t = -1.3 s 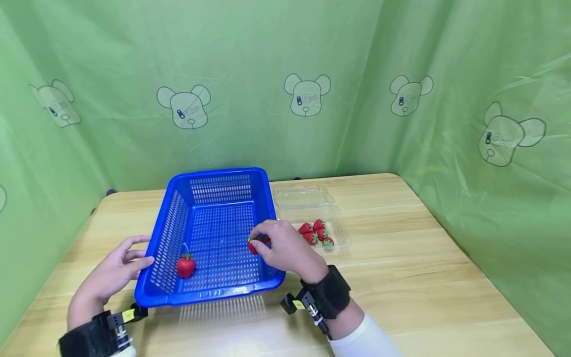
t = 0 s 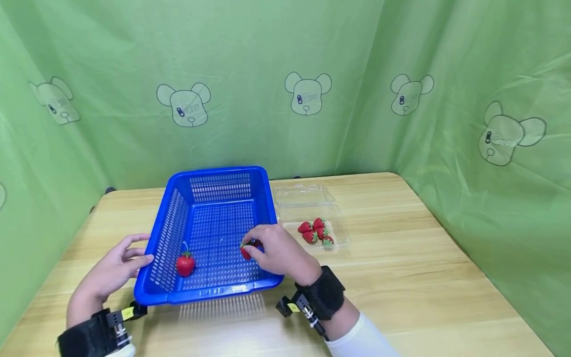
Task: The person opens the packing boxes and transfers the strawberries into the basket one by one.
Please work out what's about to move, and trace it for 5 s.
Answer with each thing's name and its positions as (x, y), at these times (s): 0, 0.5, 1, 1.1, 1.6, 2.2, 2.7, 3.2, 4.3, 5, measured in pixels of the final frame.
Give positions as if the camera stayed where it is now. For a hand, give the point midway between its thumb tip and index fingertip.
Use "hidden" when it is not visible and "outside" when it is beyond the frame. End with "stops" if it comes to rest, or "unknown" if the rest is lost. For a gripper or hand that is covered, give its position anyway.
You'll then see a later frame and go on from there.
red strawberry: (247, 252) (245, 255) (205, 257) stops
right hand: (259, 244) (256, 248) (256, 246) (257, 246) (264, 239) (290, 220) (304, 216) (315, 221) (321, 232) (319, 237)

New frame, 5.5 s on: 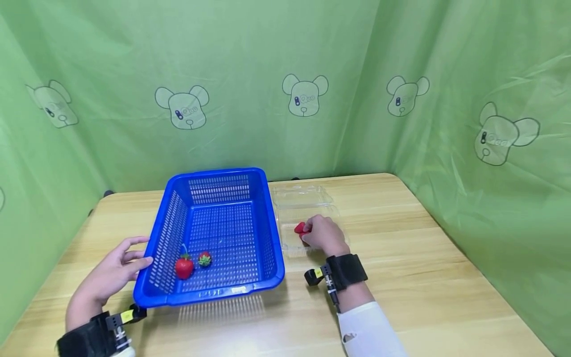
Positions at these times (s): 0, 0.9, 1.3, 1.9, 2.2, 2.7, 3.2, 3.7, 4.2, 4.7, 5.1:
red strawberry: (305, 235) (304, 227) (304, 226) (304, 224) (304, 223) (304, 220) (303, 219) (300, 217) (297, 216) (293, 218) (290, 218)
right hand: (319, 237) (317, 230) (316, 229) (315, 226) (316, 223) (316, 220) (315, 219) (312, 217) (309, 217) (305, 218) (303, 218)

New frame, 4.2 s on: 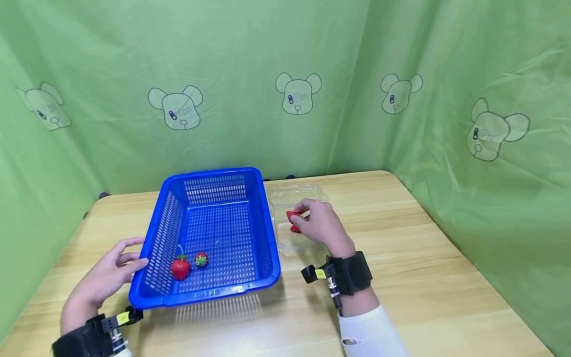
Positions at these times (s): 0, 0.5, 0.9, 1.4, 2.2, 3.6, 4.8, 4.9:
red strawberry: (293, 215) (289, 217) (286, 216) (284, 217) (277, 220) (265, 227) (257, 230) (256, 231)
right hand: (305, 215) (301, 217) (299, 217) (296, 218) (288, 222) (279, 228) (272, 232) (271, 232)

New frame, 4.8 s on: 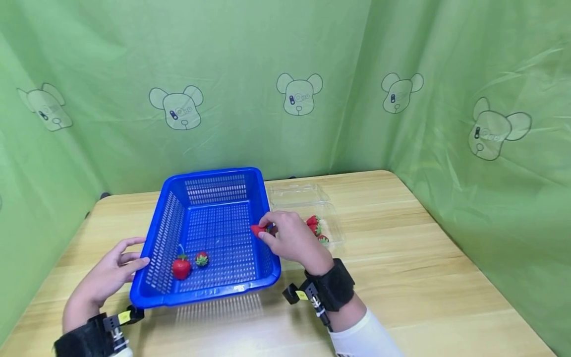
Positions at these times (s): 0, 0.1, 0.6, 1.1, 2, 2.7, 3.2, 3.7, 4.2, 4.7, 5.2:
red strawberry: (258, 230) (256, 231) (252, 235) (248, 239) (239, 249) (238, 254) (254, 263) stops
right hand: (272, 231) (272, 231) (267, 236) (262, 240) (253, 250) (249, 256) (247, 257) (251, 253) (270, 228) (297, 210) (308, 211)

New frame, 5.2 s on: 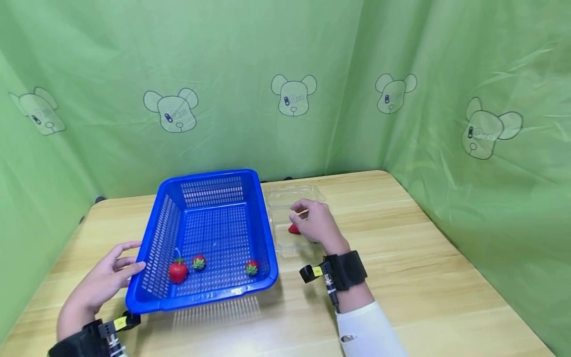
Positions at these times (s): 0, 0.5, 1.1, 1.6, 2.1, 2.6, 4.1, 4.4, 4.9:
right hand: (304, 212) (308, 218) (302, 227) (302, 232) (301, 235) (300, 238) (302, 228) (302, 225) (301, 223)

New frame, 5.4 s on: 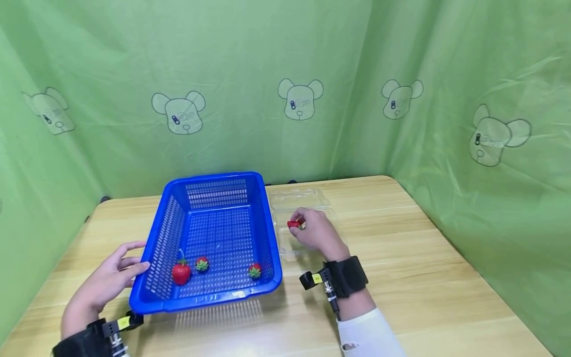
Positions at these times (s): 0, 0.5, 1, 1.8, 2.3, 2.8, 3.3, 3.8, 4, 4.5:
red strawberry: (294, 224) (292, 224) (290, 224) (287, 224) (284, 224) (282, 225) (280, 226) (277, 227) (273, 229) (270, 230)
right hand: (304, 225) (302, 225) (300, 224) (297, 224) (295, 225) (292, 227) (291, 227) (287, 229) (285, 230) (282, 232)

